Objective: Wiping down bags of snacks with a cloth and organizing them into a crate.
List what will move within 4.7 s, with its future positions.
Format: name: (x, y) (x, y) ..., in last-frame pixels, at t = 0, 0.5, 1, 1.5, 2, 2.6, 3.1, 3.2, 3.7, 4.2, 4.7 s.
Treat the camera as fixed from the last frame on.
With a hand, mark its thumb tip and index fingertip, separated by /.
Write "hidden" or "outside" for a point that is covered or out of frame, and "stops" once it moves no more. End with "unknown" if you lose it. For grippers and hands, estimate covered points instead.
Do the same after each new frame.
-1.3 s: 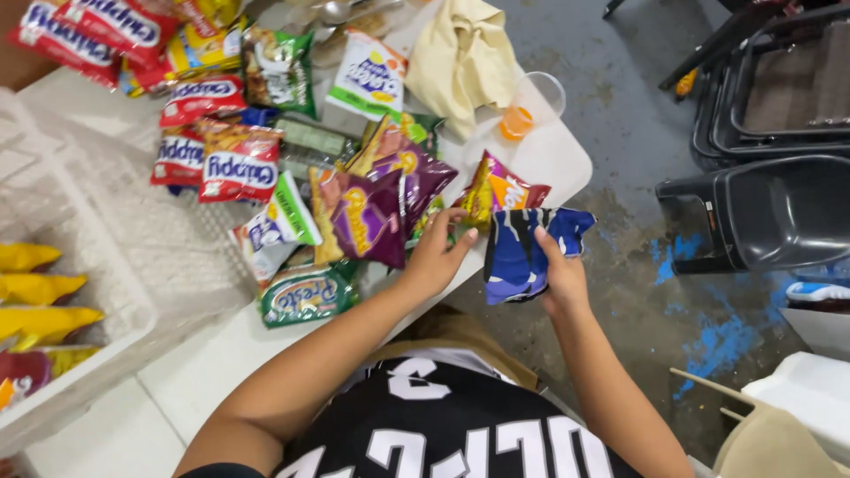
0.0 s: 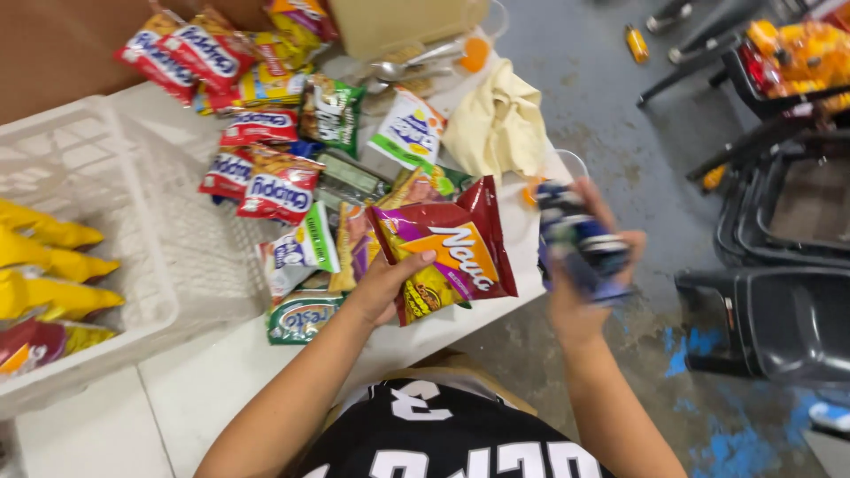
maroon Nova snack bag: (445, 252) (315, 307) (262, 306) (221, 303) (226, 295) (202, 292) (197, 313) (192, 337) (173, 329) (189, 344) (189, 344)
blue patterned cloth: (579, 242) (317, 282) (203, 342) (192, 351) (190, 364) (206, 406) (128, 381) (137, 349) (160, 342) (156, 328) (152, 346)
left hand: (433, 257)/(427, 235) (347, 305)/(328, 271) (261, 316)/(266, 279) (208, 330)/(214, 284) (166, 301)/(221, 273) (91, 294)/(195, 272) (137, 315)/(189, 287) (123, 312)/(188, 280) (64, 315)/(134, 274) (113, 324)/(189, 283) (97, 326)/(190, 291)
right hand: (542, 249)/(578, 246) (282, 320)/(276, 255) (173, 400)/(166, 312) (163, 388)/(157, 313) (181, 427)/(138, 361) (199, 441)/(157, 434) (97, 442)/(74, 345) (109, 402)/(93, 311) (142, 390)/(115, 312) (138, 385)/(129, 289) (138, 402)/(133, 298)

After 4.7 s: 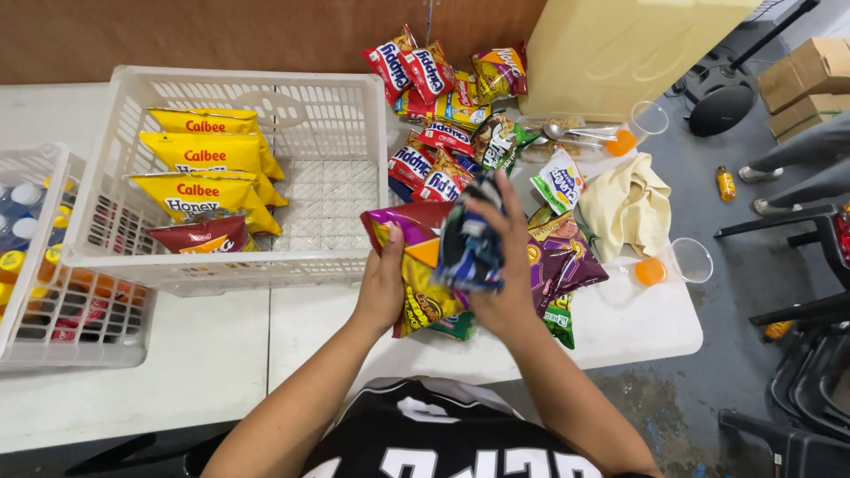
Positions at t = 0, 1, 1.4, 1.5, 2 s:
maroon Nova snack bag: (425, 263) (427, 242) (425, 216) (421, 221) (431, 213)
blue patterned cloth: (471, 242) (457, 255) (434, 290) (459, 260) (456, 279)
left hand: (399, 219)/(422, 227) (400, 222)/(411, 209) (374, 211)/(411, 212) (375, 208)/(429, 208) (389, 202)/(441, 213)
right hand: (453, 276)/(462, 205) (425, 285)/(440, 224) (405, 317)/(407, 264) (430, 300)/(437, 233) (440, 283)/(433, 258)

